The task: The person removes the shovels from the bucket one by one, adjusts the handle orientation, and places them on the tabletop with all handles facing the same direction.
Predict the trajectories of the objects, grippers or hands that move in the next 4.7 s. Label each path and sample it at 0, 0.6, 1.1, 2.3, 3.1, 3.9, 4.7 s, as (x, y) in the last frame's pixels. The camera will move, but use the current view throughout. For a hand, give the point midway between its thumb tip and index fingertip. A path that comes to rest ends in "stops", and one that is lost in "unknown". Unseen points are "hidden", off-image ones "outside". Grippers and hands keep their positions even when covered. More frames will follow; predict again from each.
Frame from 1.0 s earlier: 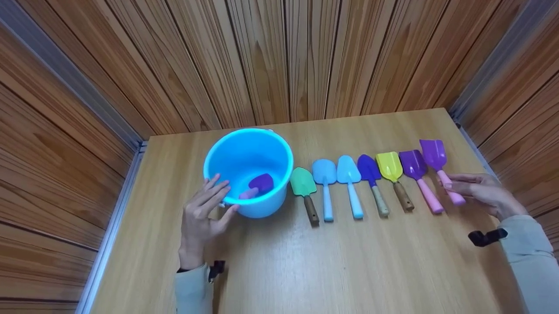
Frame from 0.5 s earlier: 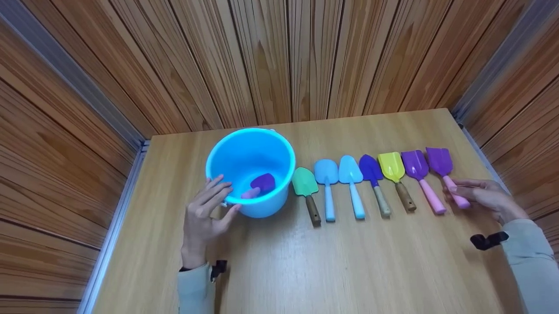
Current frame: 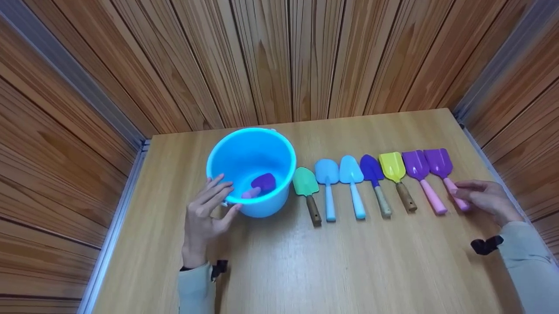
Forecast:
purple pointed shovel with pink handle: (259, 187) (259, 187) (259, 187) (259, 187) (250, 192) (250, 190) (248, 176)
right hand: (458, 187) (460, 190) (445, 167) (295, 146) (252, 189) (248, 190) (253, 181)

